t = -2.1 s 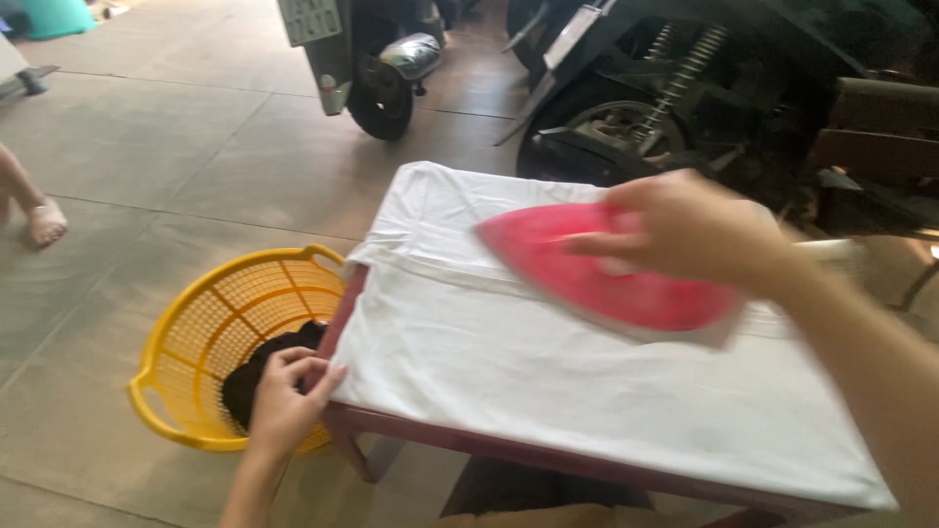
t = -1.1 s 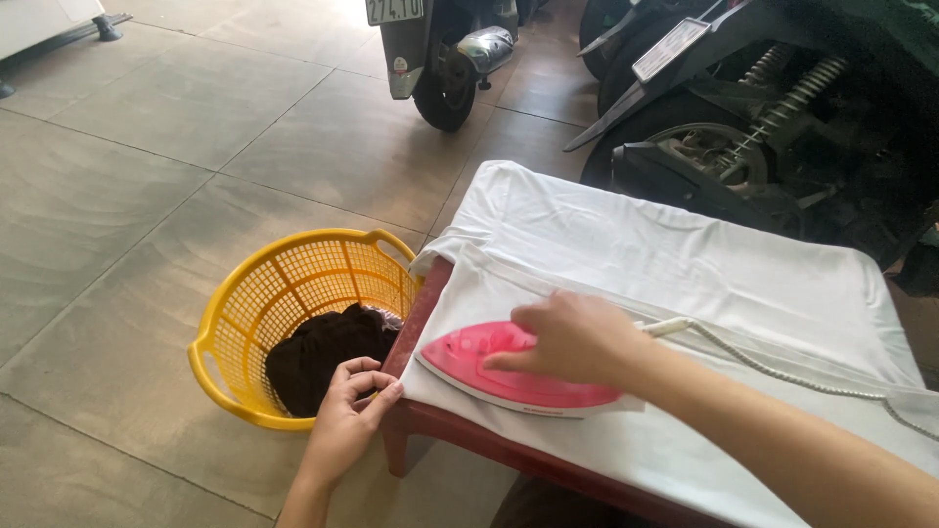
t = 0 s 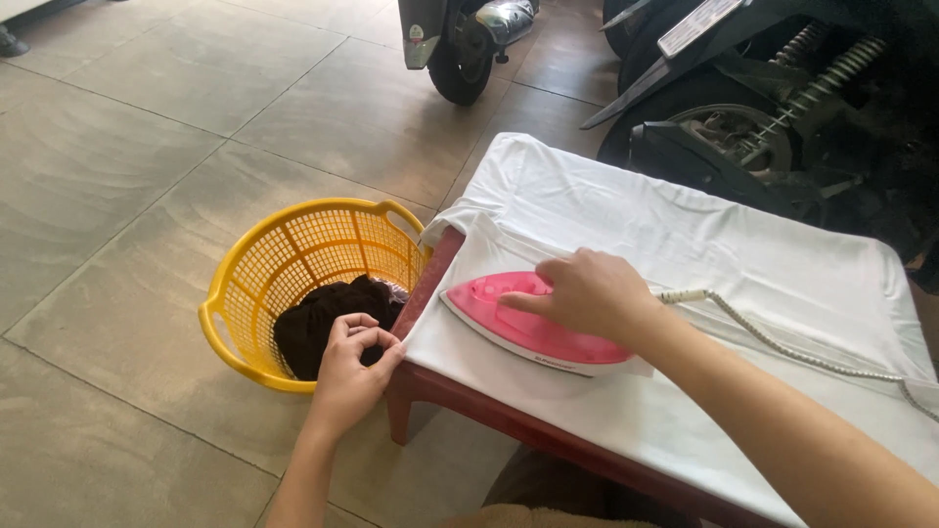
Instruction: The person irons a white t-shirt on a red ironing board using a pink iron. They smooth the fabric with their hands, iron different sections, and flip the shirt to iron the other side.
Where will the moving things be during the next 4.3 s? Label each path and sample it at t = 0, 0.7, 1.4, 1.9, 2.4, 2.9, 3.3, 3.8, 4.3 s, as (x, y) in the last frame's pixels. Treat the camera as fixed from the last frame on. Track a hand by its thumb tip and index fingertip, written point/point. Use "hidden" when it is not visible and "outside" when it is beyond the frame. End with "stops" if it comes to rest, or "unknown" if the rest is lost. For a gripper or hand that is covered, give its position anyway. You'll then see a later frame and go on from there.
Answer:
pink iron: (546, 323) (575, 316) (574, 304) (564, 332) (544, 350) (639, 437) (693, 366) (755, 374) (765, 364)
left hand: (401, 349)/(396, 354) (398, 350)/(397, 353) (396, 350)/(395, 355) (394, 350)/(393, 354) (397, 348)/(397, 353) (395, 344)/(400, 354) (557, 357)/(557, 317) (545, 350)/(546, 311) (547, 352)/(544, 305)
right hand: (505, 313)/(551, 311) (524, 298)/(579, 304) (528, 294)/(575, 294) (529, 333)/(571, 320) (508, 353)/(555, 333) (599, 436)/(653, 419) (646, 353)/(705, 356) (699, 351)/(744, 364) (710, 313)/(780, 356)

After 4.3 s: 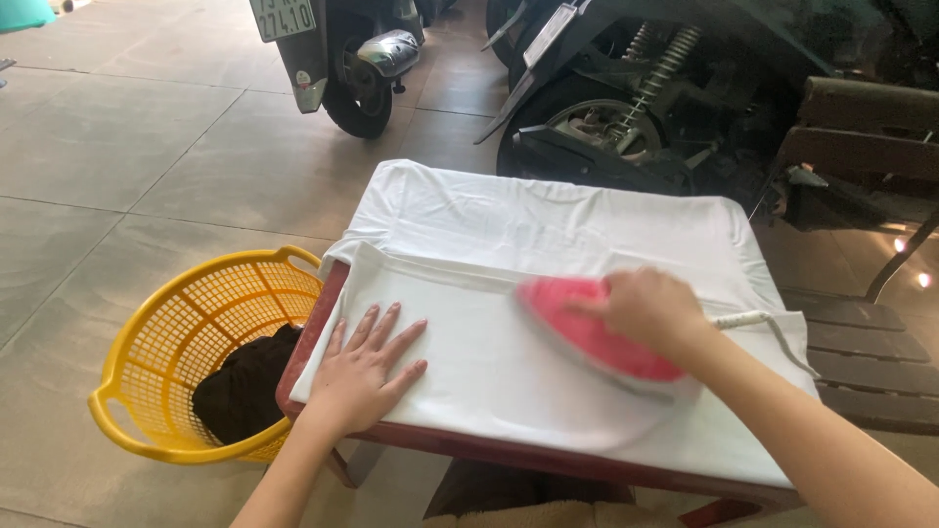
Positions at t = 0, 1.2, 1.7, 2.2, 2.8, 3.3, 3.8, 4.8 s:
pink iron: (607, 331) (759, 331) (747, 351) (736, 373) (811, 344) (717, 396) (709, 427) (739, 470)
left hand: (425, 364)/(424, 320) (574, 350)/(579, 323) (620, 290)/(598, 288) (614, 290)/(594, 289) (643, 413)/(638, 338) (544, 364)/(538, 312) stops
right hand: (556, 297)/(619, 322) (739, 287)/(809, 330) (705, 325)/(758, 346) (702, 367)/(751, 367) (763, 297)/(826, 336) (679, 397)/(756, 386) (690, 446)/(743, 425) (719, 500)/(797, 466)

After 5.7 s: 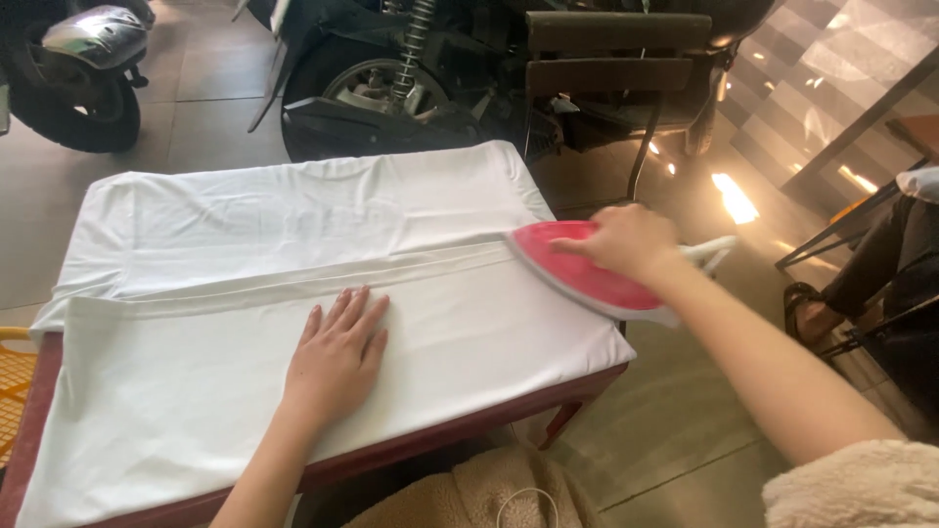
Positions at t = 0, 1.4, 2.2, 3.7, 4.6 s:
pink iron: (599, 270) (719, 378) (574, 364) (95, 419) (423, 215)
left hand: (384, 332)/(389, 300) (386, 337)/(385, 298) (368, 333)/(379, 302) (26, 523)/(42, 516) (24, 527)/outside
right hand: (547, 244)/(593, 239) (686, 356)/(750, 376) (556, 331)/(587, 344) outside/(105, 398) (371, 189)/(436, 207)

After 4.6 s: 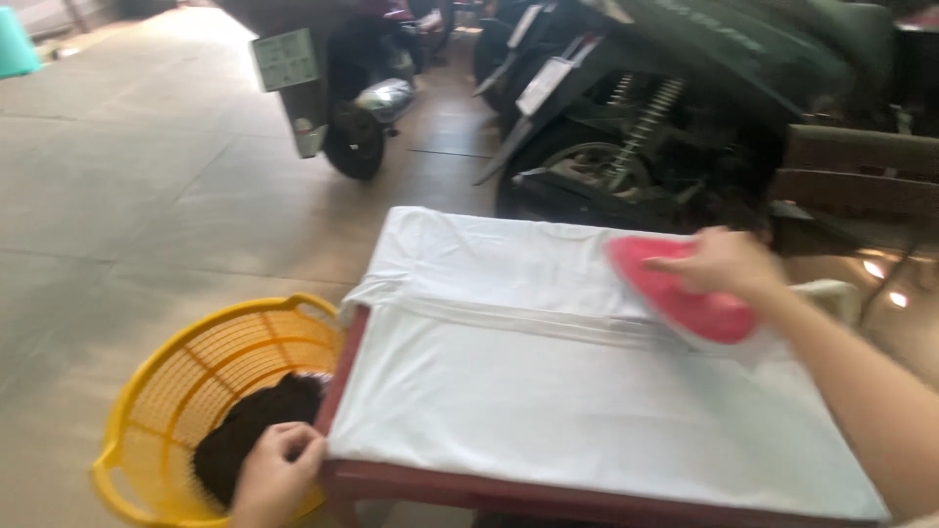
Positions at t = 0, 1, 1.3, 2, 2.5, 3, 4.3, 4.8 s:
pink iron: (687, 293) (875, 371) (883, 371) stops
white t-shirt: (580, 345) (576, 338) (596, 350) (564, 373) (507, 372) (488, 357) stops
left hand: (320, 446)/(325, 452) (491, 320)/(478, 314) (511, 373)/(487, 388) (402, 327)/(376, 342) (278, 389)/(261, 410) (656, 355)/(660, 318) (669, 287)/(663, 263) (689, 295)/(679, 272)
right hand: (639, 260)/(692, 288) (854, 383)/(865, 388) (924, 389)/outside (792, 370)/(799, 380) (724, 426)/(720, 432) (751, 358)/(757, 330) (715, 315)/(736, 299) (725, 284)/(742, 271)

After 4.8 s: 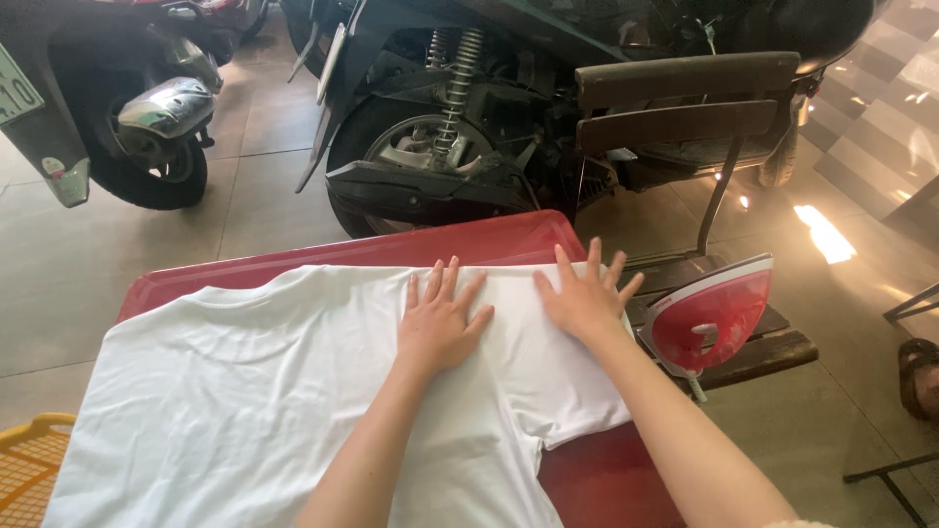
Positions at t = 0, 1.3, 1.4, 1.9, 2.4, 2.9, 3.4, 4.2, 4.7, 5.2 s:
pink iron: (706, 320) (706, 320) (706, 320) (718, 330) (545, 363) (546, 359) (561, 345) (575, 345) (562, 379) (549, 372)
left hand: (492, 307)/(485, 276) (618, 493)/(606, 407) (635, 512)/(631, 428) (464, 320)/(467, 282) (454, 308)/(461, 282) (476, 325)/(469, 286) (476, 326)/(469, 285) (460, 317)/(450, 278) stops
right hand: (538, 274)/(558, 251) (724, 356)/(772, 367) (704, 352)/(754, 340) (721, 299)/(737, 343) (517, 323)/(542, 354) (524, 314)/(543, 346) (534, 293)/(555, 326) (553, 287)/(573, 322) (540, 326)/(559, 365) (525, 318)/(543, 346)

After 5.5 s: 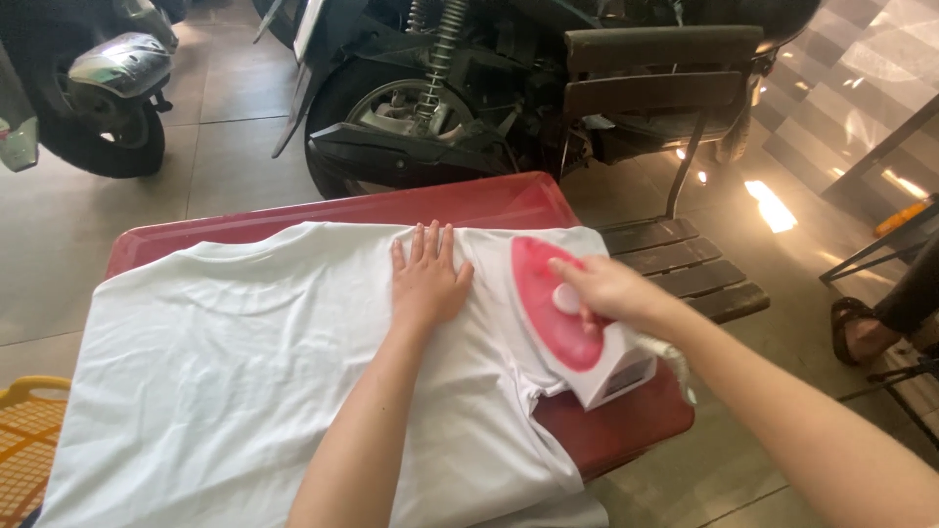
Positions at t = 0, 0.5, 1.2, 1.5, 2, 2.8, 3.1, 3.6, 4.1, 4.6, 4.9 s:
pink iron: (572, 315) (600, 324) (662, 293) (565, 311) (567, 303) (717, 256) (674, 240) (674, 263) stops
white t-shirt: (311, 374) (311, 374) (311, 374) (311, 374) (311, 374) (311, 374) (311, 374) (311, 374) (311, 374) (339, 404) (344, 409)
left hand: (468, 265)/(448, 229) (467, 264)/(448, 228) (471, 257)/(461, 221) (458, 261)/(451, 225) (460, 259)/(449, 222) (466, 258)/(452, 225) (468, 261)/(456, 228) (469, 262)/(459, 231) (154, 358)/(110, 316) (90, 408)/(88, 409) (72, 406)/(75, 408)
right hand: (554, 264)/(563, 291) (582, 275)/(591, 302) (641, 245)/(646, 261) (537, 270)/(549, 284) (538, 259)/(546, 273) (713, 259)/(715, 258) (659, 253)/(677, 251) (655, 289)/(668, 293) (693, 276)/(767, 254) (479, 285)/(495, 288) (474, 302)/(508, 297)

